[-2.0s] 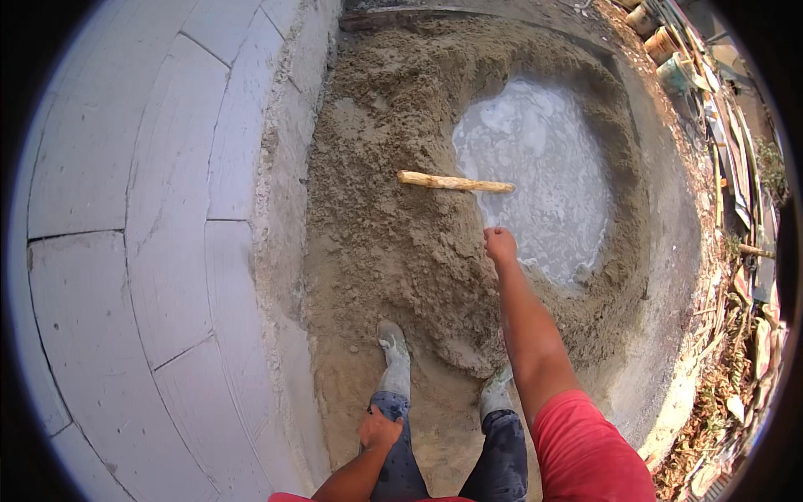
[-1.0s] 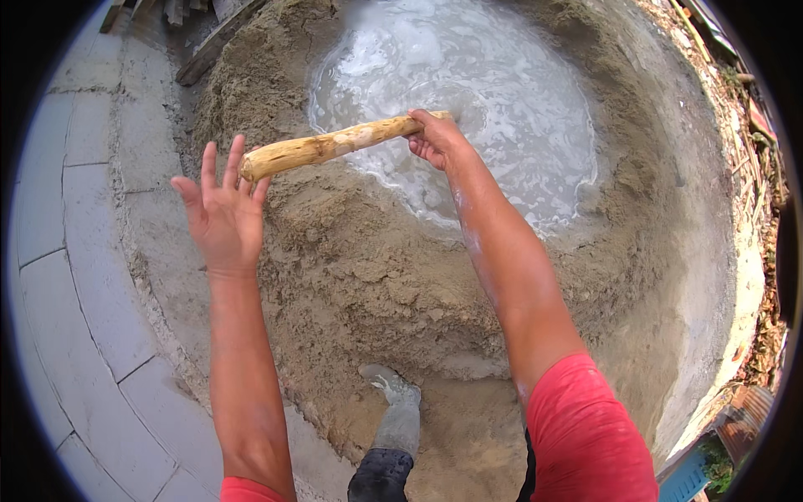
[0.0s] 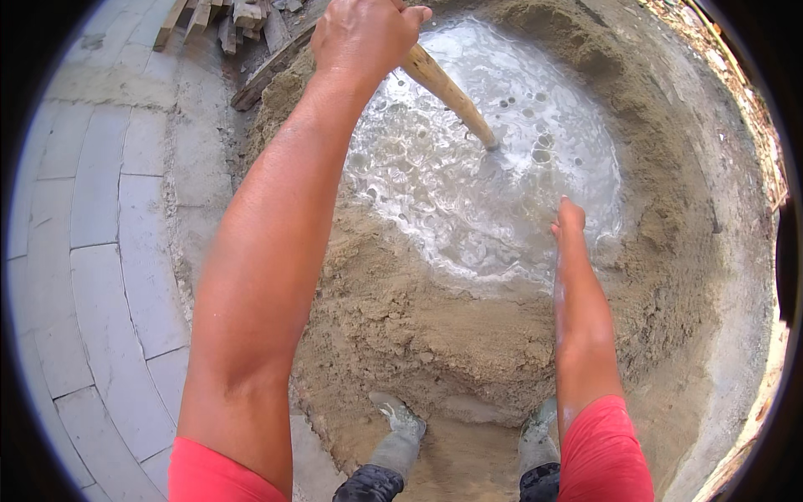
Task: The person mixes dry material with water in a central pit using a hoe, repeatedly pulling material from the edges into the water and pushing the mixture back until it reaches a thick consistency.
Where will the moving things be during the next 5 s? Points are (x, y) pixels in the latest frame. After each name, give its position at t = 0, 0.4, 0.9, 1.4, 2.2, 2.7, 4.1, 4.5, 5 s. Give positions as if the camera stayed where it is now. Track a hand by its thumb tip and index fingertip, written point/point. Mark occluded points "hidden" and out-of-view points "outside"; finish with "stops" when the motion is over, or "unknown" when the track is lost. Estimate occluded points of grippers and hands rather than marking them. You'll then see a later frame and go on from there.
wooden-handled hoe: (457, 103) (449, 108) (465, 237) (461, 205) outside (653, 483) (695, 387) (713, 395) (663, 363)
left hand: (419, 8)/(392, 23) (395, 7)/(384, 30) (422, 337)/(413, 328) (432, 431)/(421, 416) outside unknown
right hand: (563, 195)/(560, 207) (448, 23)/(414, 53) (440, 256)/(449, 261) (422, 297)/(436, 297) outside (673, 468)/(669, 474) (729, 388)/(723, 398) (709, 386)/(705, 395) (653, 350)/(650, 355)

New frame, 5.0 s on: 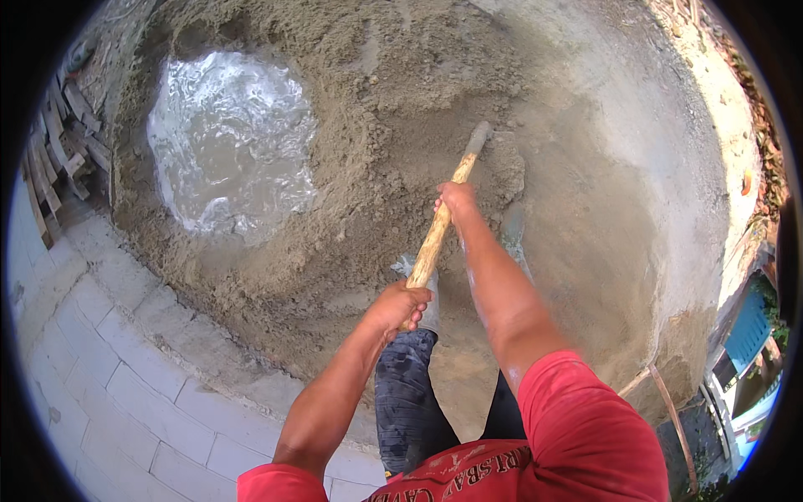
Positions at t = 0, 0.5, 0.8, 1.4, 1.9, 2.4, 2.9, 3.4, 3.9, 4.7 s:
wooden-handled hoe: (454, 192) (317, 286) (519, 277) (448, 265) (295, 343) (534, 312) (384, 319) (304, 377) (452, 341) (232, 349)
left hand: (434, 294)/(426, 294) (245, 443)/(234, 425) (441, 401)/(430, 387) (369, 322)/(372, 310) (193, 449)/(182, 436) (470, 370)/(470, 358) (302, 358)/(309, 344) (208, 445)/(200, 437) (407, 388)/(404, 377) (166, 427)/(164, 407)
right hand: (444, 184)/(446, 189) (278, 291)/(285, 299) (498, 279)/(501, 281) (449, 240)/(447, 242) (258, 327)/(261, 334) (532, 289)/(530, 293) (396, 282)/(395, 283) (271, 370)/(275, 369) (454, 319)/(453, 323) (205, 333)/(209, 339)

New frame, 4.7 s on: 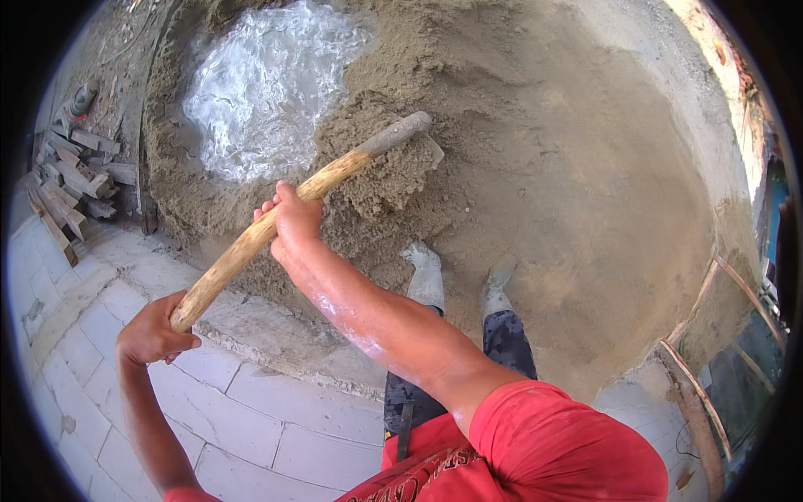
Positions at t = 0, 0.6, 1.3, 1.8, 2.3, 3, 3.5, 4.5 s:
wooden-handled hoe: (320, 184) (535, 256) (337, 249) (351, 199) (572, 83) (439, 21) outside outside
left hand: (198, 345)/(201, 317) (507, 334)/(505, 324) (258, 311)/(260, 296) (211, 335)/(202, 306) (583, 160)/(573, 160) (379, 95)/(359, 109) (532, 21)/(516, 18) outside
right hand: (280, 182)/(283, 194) (524, 248)/(525, 255) (346, 218)/(352, 227) (323, 178)/(322, 194) (560, 88)/(563, 93) (412, 38)/(421, 42) outside outside

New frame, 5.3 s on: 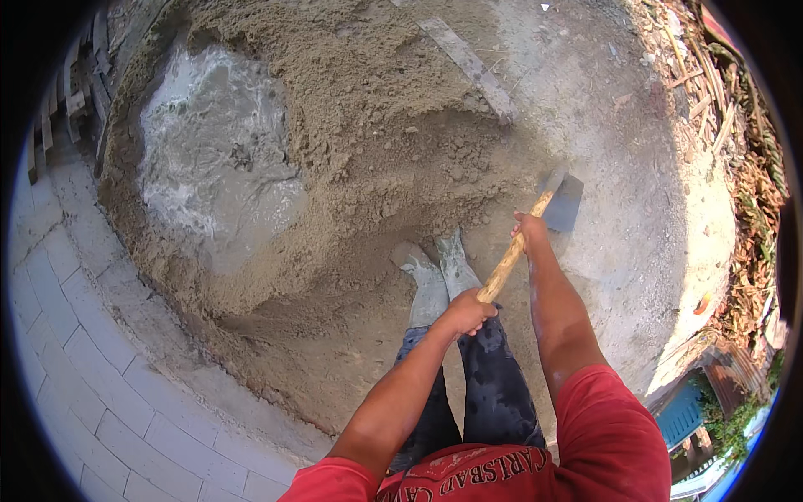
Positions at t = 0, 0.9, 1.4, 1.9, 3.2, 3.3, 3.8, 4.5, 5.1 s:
wooden-handled hoe: (527, 228) (233, 308) (315, 339) (251, 359) (223, 358) (214, 354) (214, 377) (211, 360) (203, 344)
left hand: (495, 311)/(491, 305) (179, 437)/(178, 415) (340, 426)/(329, 421) (355, 458)/(357, 433) (225, 341)/(226, 346) (211, 341)/(213, 346) (197, 384)/(203, 388) (216, 340)/(219, 346) (196, 360)/(206, 355)
right hand: (516, 213)/(517, 217) (219, 285)/(223, 296) (276, 401)/(287, 402) (323, 399)/(319, 382) (209, 374)/(213, 361) (199, 395)/(200, 375) (223, 452)/(211, 434) (180, 347)/(179, 347) (264, 406)/(258, 396)

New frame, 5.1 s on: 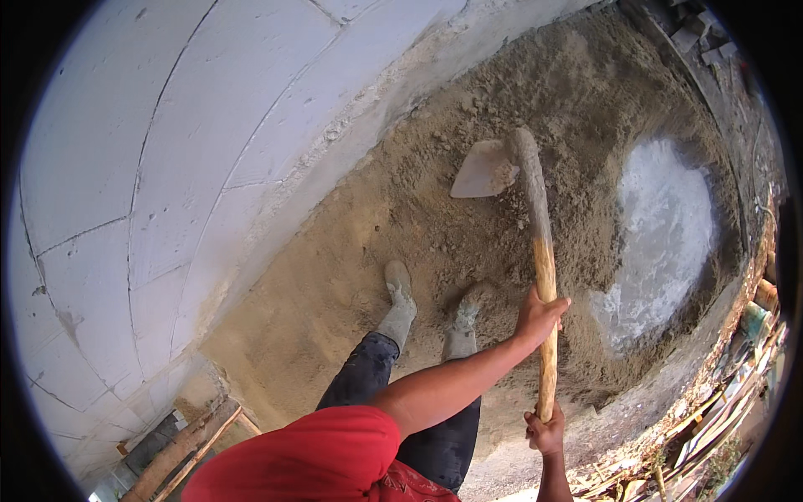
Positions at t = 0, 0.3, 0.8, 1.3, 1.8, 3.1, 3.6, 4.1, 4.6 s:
wooden-handled hoe: (543, 257) (478, 198) (501, 228) (565, 312) (449, 212) (450, 259) (496, 290) (598, 368) (466, 241)
left hand: (568, 300)/(551, 291) (486, 209)/(472, 198) (516, 235)/(511, 236) (579, 347)/(569, 337) (459, 222)/(446, 221) (470, 264)/(463, 267) (514, 287)/(511, 290) (622, 388)/(614, 390) (483, 241)/(478, 243)
right hand: (527, 416)/(539, 407) (440, 295)/(442, 298) (511, 335)/(516, 335) (530, 461)/(546, 455) (461, 306)/(465, 308) (478, 372)/(485, 368) (540, 367)/(546, 360) (609, 488)/(630, 469) (464, 331)/(471, 329)

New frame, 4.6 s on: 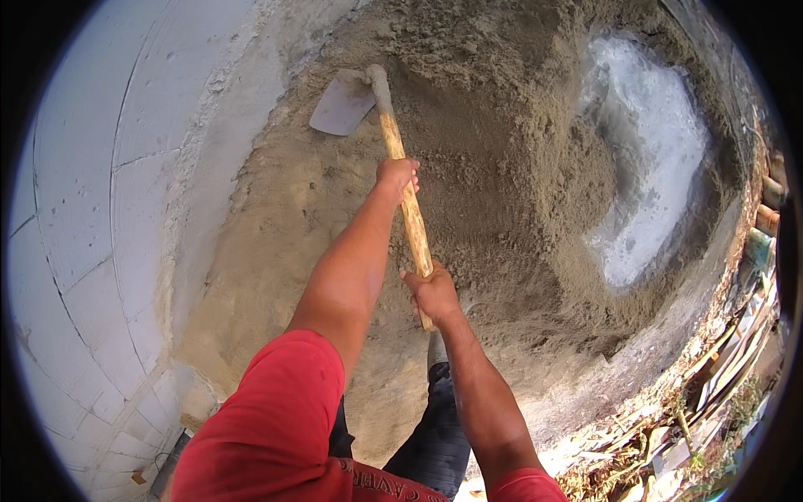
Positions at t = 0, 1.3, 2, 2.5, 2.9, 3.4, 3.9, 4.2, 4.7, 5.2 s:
wooden-handled hoe: (400, 169) (383, 283) (614, 369) (448, 351) (549, 353) (547, 390) (490, 377) (576, 363) (609, 392) (551, 380)
left hand: (423, 168)/(419, 172) (398, 264)/(396, 270) (643, 375)/(635, 379) (456, 333)/(454, 337) (564, 337)/(562, 344) (573, 396)/(569, 398) (492, 358)/(492, 362) (584, 342)/(584, 349) (637, 392)/(630, 391) (556, 352)/(557, 356)
right hand: (415, 280)/(425, 277) (415, 358)/(424, 355) (650, 466)/(665, 442) (485, 409)/(487, 399) (601, 412)/(607, 398) (605, 452)/(611, 434) (527, 417)/(532, 408) (627, 397)/(634, 384) (667, 435)/(674, 417) (598, 398)/(601, 386)

